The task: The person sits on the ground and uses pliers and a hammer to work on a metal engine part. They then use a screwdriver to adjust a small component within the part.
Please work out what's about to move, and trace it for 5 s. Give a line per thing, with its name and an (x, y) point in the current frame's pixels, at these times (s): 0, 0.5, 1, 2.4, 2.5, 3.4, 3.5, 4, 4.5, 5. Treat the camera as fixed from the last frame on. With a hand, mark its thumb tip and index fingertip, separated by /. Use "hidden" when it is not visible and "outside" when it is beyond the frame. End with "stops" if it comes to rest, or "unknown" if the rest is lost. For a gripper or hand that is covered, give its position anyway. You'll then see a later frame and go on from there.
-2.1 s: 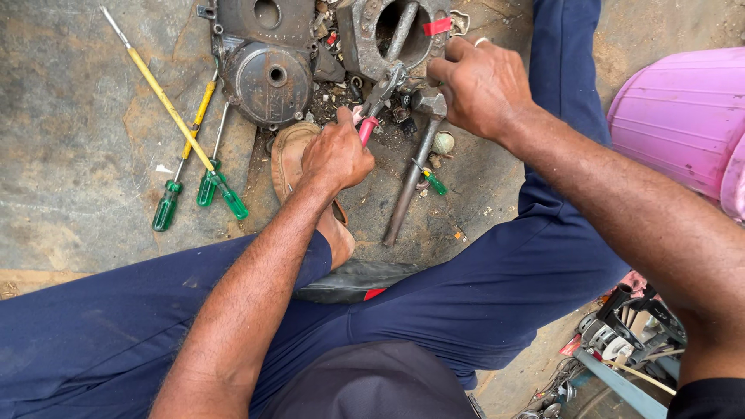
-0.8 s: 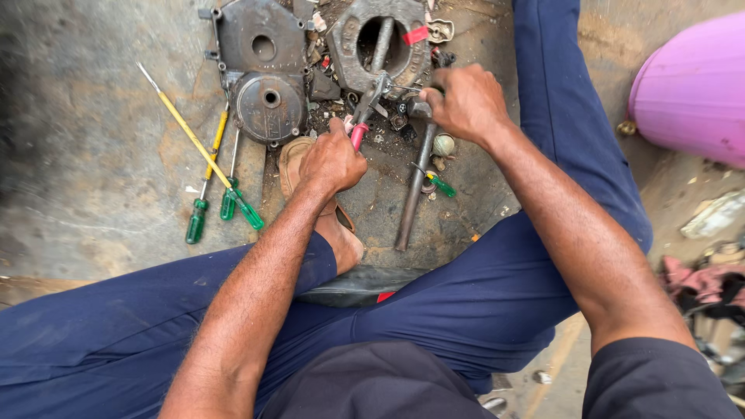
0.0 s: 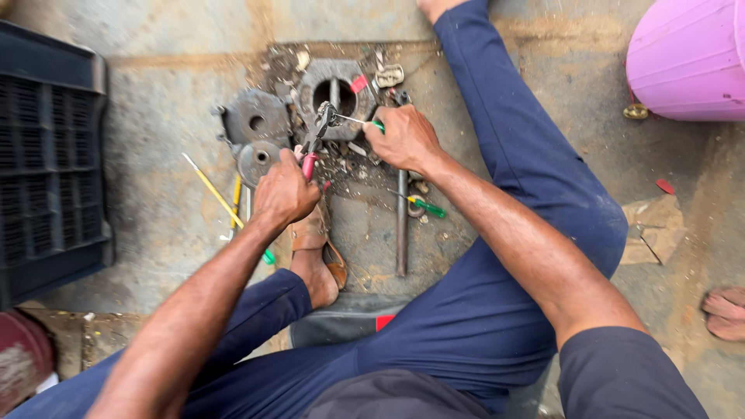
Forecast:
pliers with red and pink handles: (314, 142) (264, 108) (276, 102) (310, 139) (313, 137) (306, 152) (306, 153) (316, 176) (322, 197) (328, 200)
small green-handled screwdriver: (372, 125) (382, 102) (388, 113) (454, 139) (463, 137) (406, 145) (400, 146) (434, 168) (434, 186) (450, 156)
small silver metal component: (328, 112) (309, 60) (325, 55) (362, 88) (367, 88) (362, 111) (362, 112) (375, 138) (396, 165) (406, 155)
left hand: (311, 179)/(287, 167) (256, 141)/(222, 119) (260, 147)/(231, 106) (313, 185)/(279, 154) (310, 187)/(279, 160) (300, 200)/(283, 161) (298, 201)/(283, 163) (311, 225)/(322, 189) (301, 248)/(323, 232) (314, 253)/(335, 197)
right hand: (368, 127)/(377, 126) (375, 107)/(373, 105) (383, 121)/(395, 107) (441, 141)/(444, 130) (451, 139)/(454, 124) (415, 162)/(410, 140) (412, 166)/(409, 145) (410, 168)/(418, 152) (407, 176)/(409, 166) (426, 159)/(415, 159)

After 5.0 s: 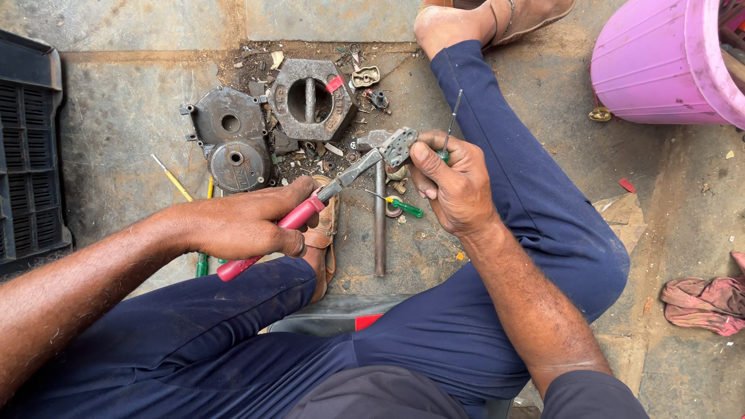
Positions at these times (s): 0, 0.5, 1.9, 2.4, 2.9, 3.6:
pliers with red and pink handles: (319, 198) (320, 197) (303, 157) (334, 172) (351, 181) (324, 164)
small green-handled screwdriver: (446, 145) (441, 147) hidden (429, 210) stops
small silver metal component: (398, 145) (390, 147) (381, 128) (403, 174) outside (555, 292)
left hand: (305, 254)/(326, 195) (304, 244)/(311, 195) (283, 185)/(280, 138) (308, 194)/(314, 144) (308, 204)/(338, 158) (288, 184)/(323, 156)
right hand: (420, 148)/(408, 150) (410, 151)/(399, 155) (415, 166)/(423, 158) (429, 171)/(415, 156) outside (555, 304)/(559, 296)

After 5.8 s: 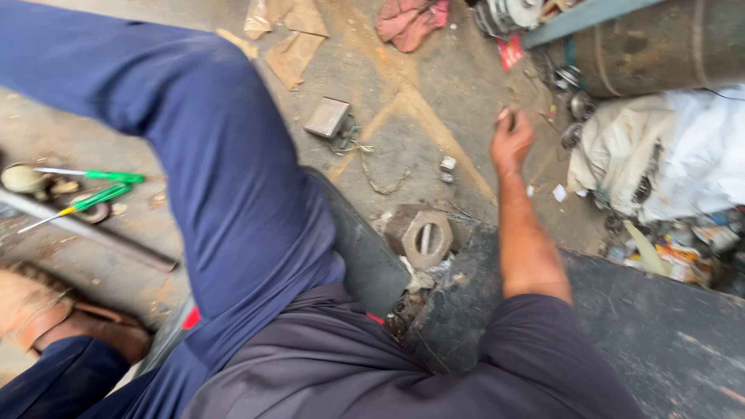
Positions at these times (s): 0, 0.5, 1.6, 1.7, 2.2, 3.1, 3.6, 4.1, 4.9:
small black cap: hidden hidden hidden hidden hidden (139, 141) (113, 82) (131, 38) (88, 24)
left hand: (48, 195)/(48, 169) outside (169, 240)/(174, 232) (168, 242)/(173, 232) (164, 237)/(171, 231) (166, 233)/(173, 224) (166, 237)/(174, 230) stops
right hand: (507, 112)/(502, 118) (213, 40)/(202, 25) (144, 154)/(139, 147) (143, 154)/(136, 148) (138, 114)/(134, 110) (138, 146)/(131, 134) (110, 68)/(97, 76) (132, 41)/(120, 33) (89, 14)/(73, 23)

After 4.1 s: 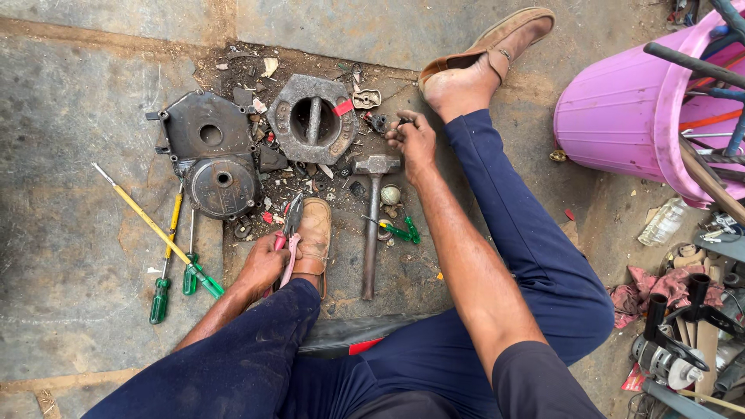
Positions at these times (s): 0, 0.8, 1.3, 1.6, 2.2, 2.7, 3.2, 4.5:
pliers with red and pink handles: (287, 233) (286, 231) (286, 233) (285, 236) (288, 235) (290, 234) (282, 233) (268, 248)
black fitting with red tip: (376, 122) (376, 122) (377, 122) (392, 118) (408, 84) hidden hidden hidden
left hand: (290, 254)/(293, 251) (287, 253)/(293, 250) (291, 255)/(294, 249) (287, 256)/(294, 252) (291, 255)/(295, 249) (292, 254)/(298, 250) (290, 249)/(295, 235) (285, 266)/(285, 246)
right hand: (403, 127)/(399, 113) (422, 118)/(404, 109) (372, 134)/(383, 116) (393, 115)/(389, 106) (409, 75)/(406, 71) outside (407, 69)/(408, 62) outside

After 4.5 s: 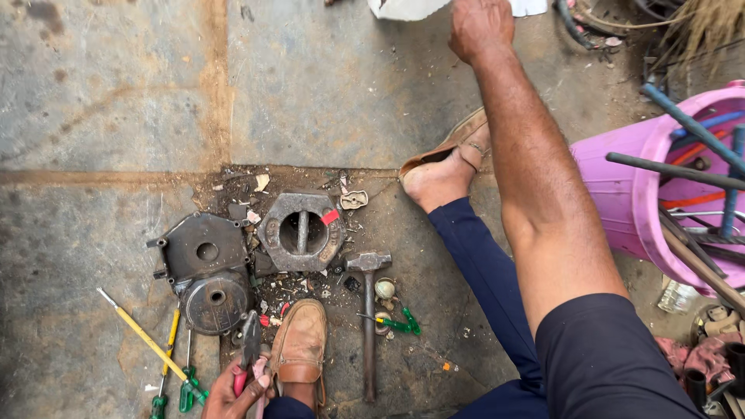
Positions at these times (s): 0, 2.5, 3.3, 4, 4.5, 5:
pliers with red and pink handles: (249, 363) (282, 332) (235, 360) (288, 336) (293, 339) (282, 336)
beige ceramic switch block: (354, 199) (354, 199) (354, 199) (354, 199) (327, 218) (319, 217)
small dark blue plastic piece: hidden (418, 87) (397, 60) (384, 261) hidden hidden
left hand: (267, 382)/(267, 357) (308, 336)/(306, 318) (275, 370)/(271, 352) (299, 357)/(301, 340) (305, 350)/(306, 345) (293, 349)/(296, 347)
right hand: (466, 33)/(466, 15) (388, 312)/(383, 295) (389, 76)/(403, 62) (375, 258)/(372, 244) (345, 223)/(338, 206) (329, 270)/(333, 259)

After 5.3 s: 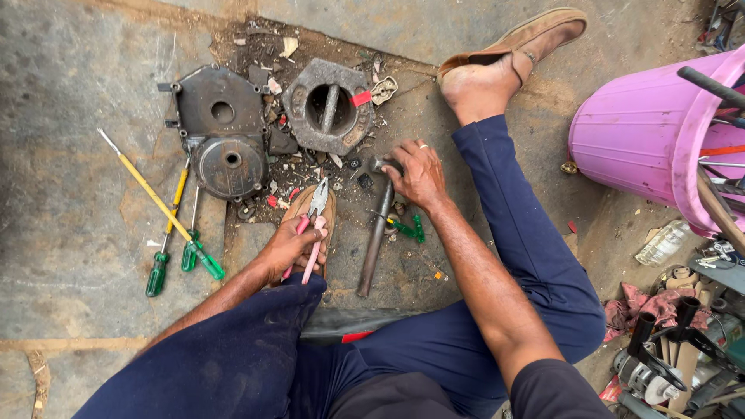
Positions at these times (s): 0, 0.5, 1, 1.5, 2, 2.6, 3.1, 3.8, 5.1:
pliers with red and pink handles: (313, 218) (311, 222) (312, 223) (313, 224) (312, 222) (313, 224) (312, 225) (308, 222) (408, 235)
beige ceramic switch block: (383, 90) (383, 90) (383, 90) (383, 90) (383, 90) (383, 90) (394, 106) (350, 144) (388, 147)
left hand: (323, 233)/(324, 232) (322, 235)/(324, 234) (322, 236)/(325, 234) (323, 237)/(324, 237) (322, 237)/(324, 236) (322, 237)/(324, 236) (322, 241)/(322, 234) (308, 243)/(311, 220) (372, 159)/(379, 132)
right hand: (385, 171)/(389, 160) (366, 175)/(365, 170) (368, 189)/(366, 184) (442, 88)/(441, 91) (439, 129)/(436, 121) (403, 134)/(399, 124) (401, 119)/(404, 105) (356, 158)/(364, 125) (389, 266)/(380, 244)

